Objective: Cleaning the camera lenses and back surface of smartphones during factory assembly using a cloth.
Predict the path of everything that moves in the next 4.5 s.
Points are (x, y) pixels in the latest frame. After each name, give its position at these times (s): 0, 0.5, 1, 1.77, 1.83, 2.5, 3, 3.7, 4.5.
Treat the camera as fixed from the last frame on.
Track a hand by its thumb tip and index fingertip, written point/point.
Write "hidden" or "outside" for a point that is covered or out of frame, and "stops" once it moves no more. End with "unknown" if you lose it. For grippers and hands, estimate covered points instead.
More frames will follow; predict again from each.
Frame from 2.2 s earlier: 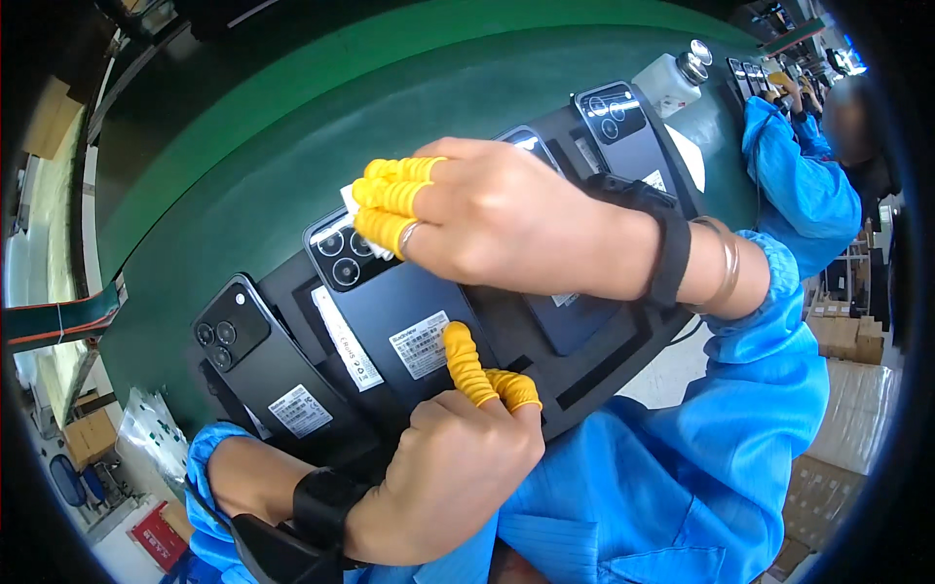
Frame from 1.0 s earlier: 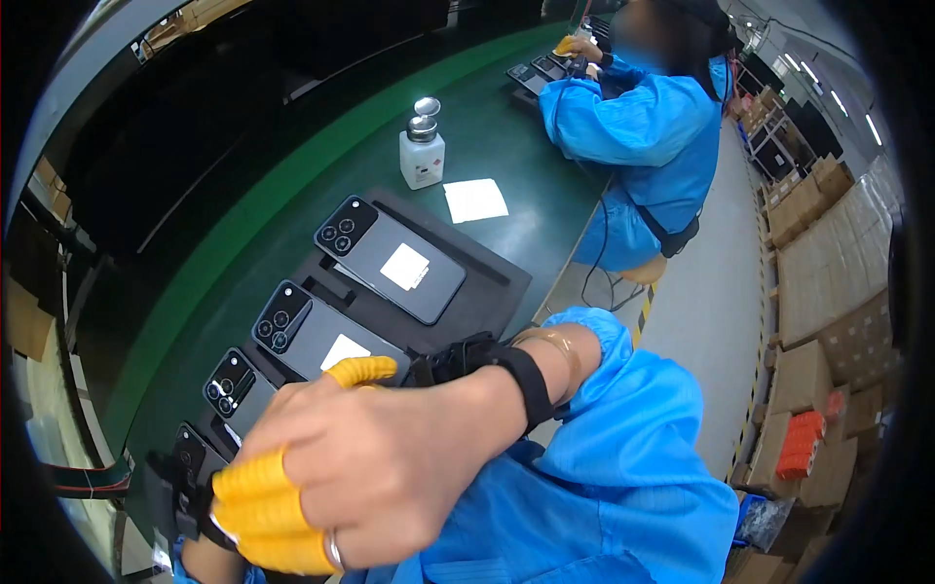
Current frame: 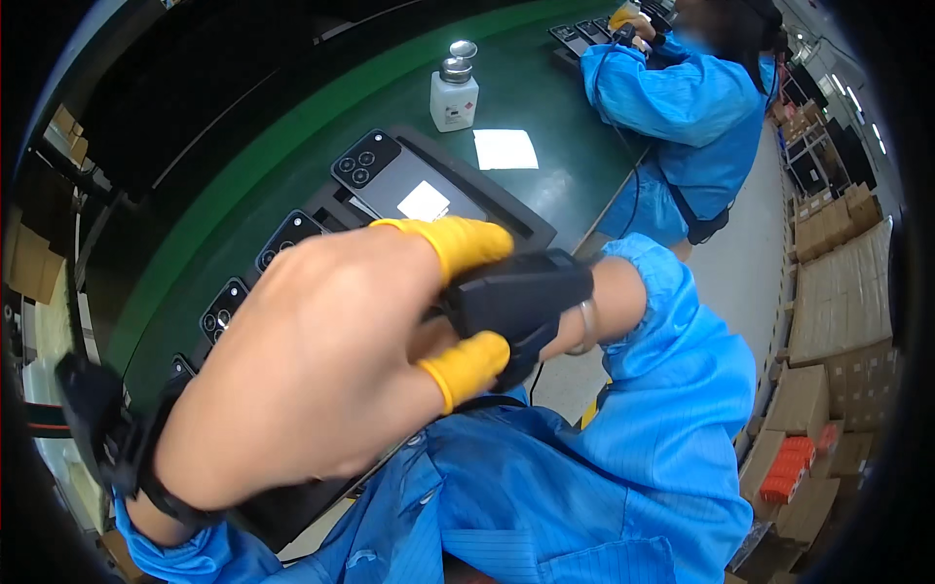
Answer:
white cleaning cloth: hidden hidden hidden hidden hidden hidden hidden (306, 326) (315, 246)
left hand: (459, 353)/(471, 258) (437, 334)/(468, 217) (432, 337)/(471, 255) (425, 343)/(455, 286) (422, 347)/(450, 289) (389, 355)/(431, 271) (426, 390)/(459, 283) (458, 293)/(460, 278) (500, 379)/(543, 302)
right hand: (356, 409)/(351, 408) (345, 348)/(335, 346) (335, 334)/(321, 332) (320, 345)/(301, 341) (320, 345)/(300, 341) (300, 338)/(277, 335) (318, 340)/(291, 334) (324, 326)/(294, 321) (340, 242)/(314, 234)

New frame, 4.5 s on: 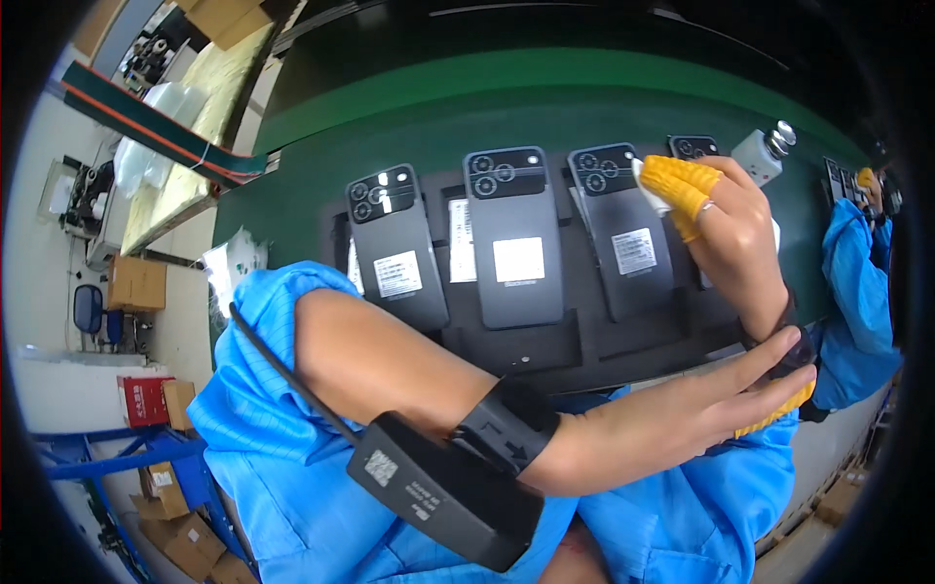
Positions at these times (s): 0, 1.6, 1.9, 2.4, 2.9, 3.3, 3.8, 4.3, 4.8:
white cleaning cloth: (650, 191) hidden hidden hidden hidden hidden hidden (655, 57) (502, 125)
left hand: (708, 404)/(773, 372) (641, 202)/(689, 181) (697, 281)/(753, 208) (710, 329)/(776, 275) (718, 306)/(767, 248) (735, 327)/(766, 259) (735, 357)/(778, 303) (665, 390)/(732, 345) (514, 325)/(524, 290)
right hand: (668, 206)/(663, 183) (834, 153)/(831, 146) (626, 221)/(633, 221) (667, 267)/(671, 263) (639, 274)/(644, 265) (579, 236)/(580, 221) (533, 228)/(525, 209) (666, 51)/(653, 24) (540, 125)/(498, 101)

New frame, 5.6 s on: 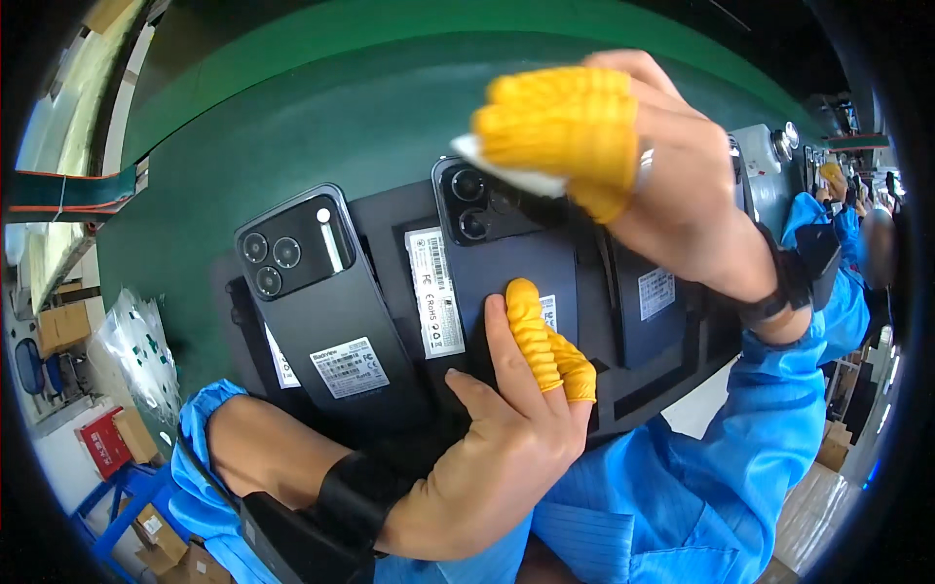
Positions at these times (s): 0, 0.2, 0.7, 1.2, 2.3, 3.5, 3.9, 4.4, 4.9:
white cleaning cloth: (508, 171) (492, 189) (535, 170) (460, 209) (512, 204) (458, 235) (469, 273) (470, 180) (441, 192)
right hand: (552, 195)/(512, 177) (569, 225)/(534, 212) (604, 202)/(568, 182) (554, 273)/(559, 266) (573, 284)/(543, 264) (515, 241)/(478, 215) (511, 308)/(505, 306) (515, 168)/(480, 147) (521, 238)/(466, 230)

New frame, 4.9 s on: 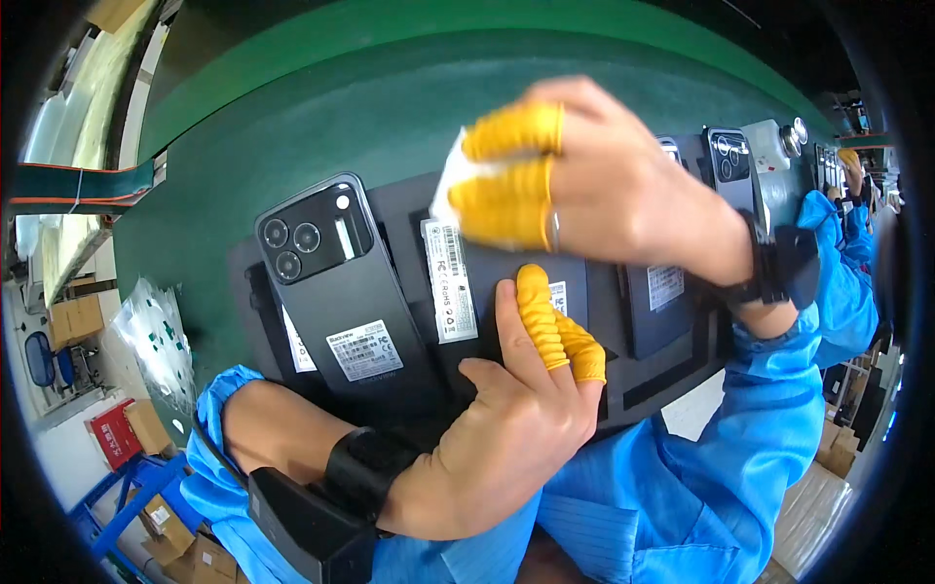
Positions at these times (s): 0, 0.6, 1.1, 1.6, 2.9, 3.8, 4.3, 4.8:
white cleaning cloth: (456, 182) (505, 161) (468, 170) (446, 160) (515, 159) (661, 195) (670, 204) (666, 209)
left hand: (543, 360)/(539, 340) (536, 362)/(533, 340) (541, 366)/(535, 347) (537, 364)/(533, 342) (528, 379)/(522, 347) (540, 368)/(529, 329) (571, 247)/(642, 189) (605, 234)/(635, 178)
right hand: (533, 227)/(480, 218) (551, 169)/(519, 155) (517, 188)/(482, 169) (525, 193)/(483, 180) (572, 225)/(574, 206) (673, 204)/(666, 165) (684, 162)/(635, 114) (670, 167)/(626, 131)

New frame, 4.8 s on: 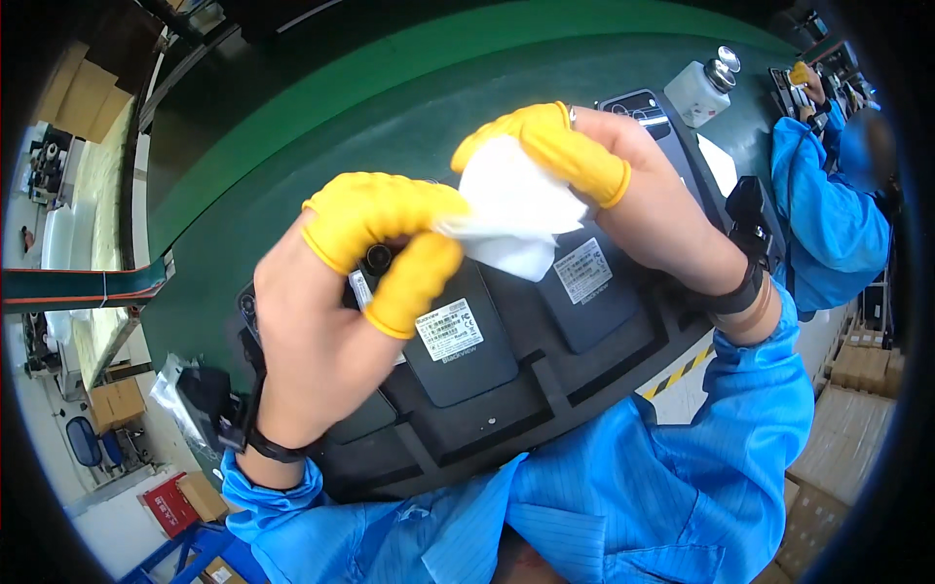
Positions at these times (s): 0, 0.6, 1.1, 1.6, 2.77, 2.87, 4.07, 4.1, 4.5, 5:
white cleaning cloth: (511, 209) (452, 207) (448, 187) (467, 207) (437, 201) (444, 200) (473, 245) (473, 245) (460, 237) (503, 147)
left hand: (437, 253)/(434, 202) (361, 187)/(381, 145) (470, 264)/(428, 212) (458, 256)/(437, 205) (408, 225)/(417, 183) (435, 237)/(441, 201) (428, 235)/(416, 179) (426, 233)/(413, 177) (406, 211)/(388, 153) (382, 177)/(436, 170)
right hand: (515, 166)/(474, 150) (487, 223)/(469, 167) (500, 256)/(458, 196) (496, 245)/(484, 198) (489, 229)/(452, 160) (484, 243)/(452, 168) (482, 209)/(438, 201) (483, 208)/(440, 199) (479, 225)/(439, 202) (592, 116)/(520, 77)

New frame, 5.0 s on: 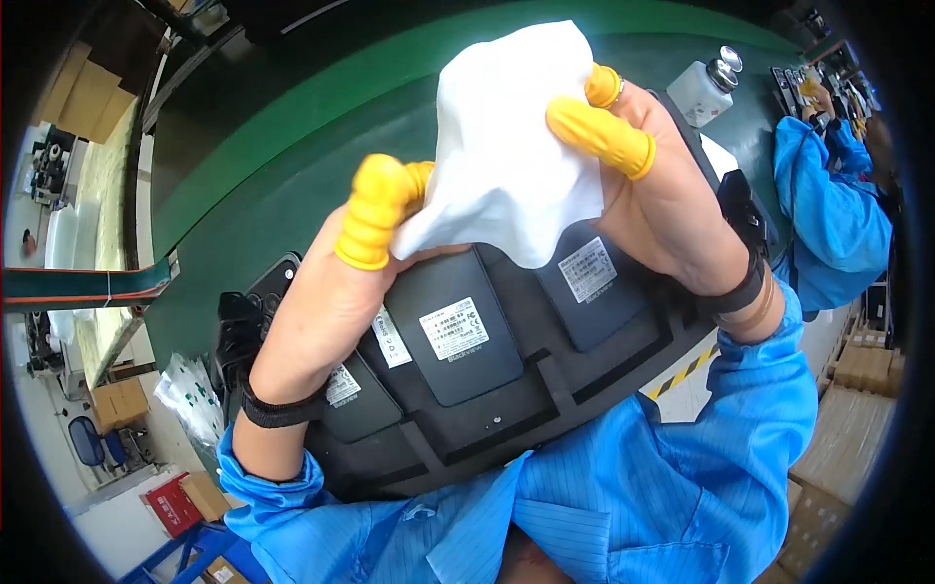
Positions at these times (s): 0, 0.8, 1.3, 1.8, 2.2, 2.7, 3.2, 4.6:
white cleaning cloth: (508, 146) (447, 185) (446, 153) (439, 160) (448, 170) (452, 145) (467, 273) (487, 209)
left hand: (389, 175)/(441, 169) (338, 179)/(307, 95) (366, 216)/(338, 116) (326, 179)/(301, 97) (340, 181)/(304, 93) (363, 192)/(350, 151) (418, 206)/(393, 129) (409, 224)/(432, 194)
right hand: (597, 115)/(525, 76) (544, 160)/(513, 94) (526, 179)/(500, 108) (524, 179)/(492, 101) (536, 166)/(504, 90) (534, 152)/(534, 123) (496, 299)/(474, 264) (538, 180)/(492, 138)

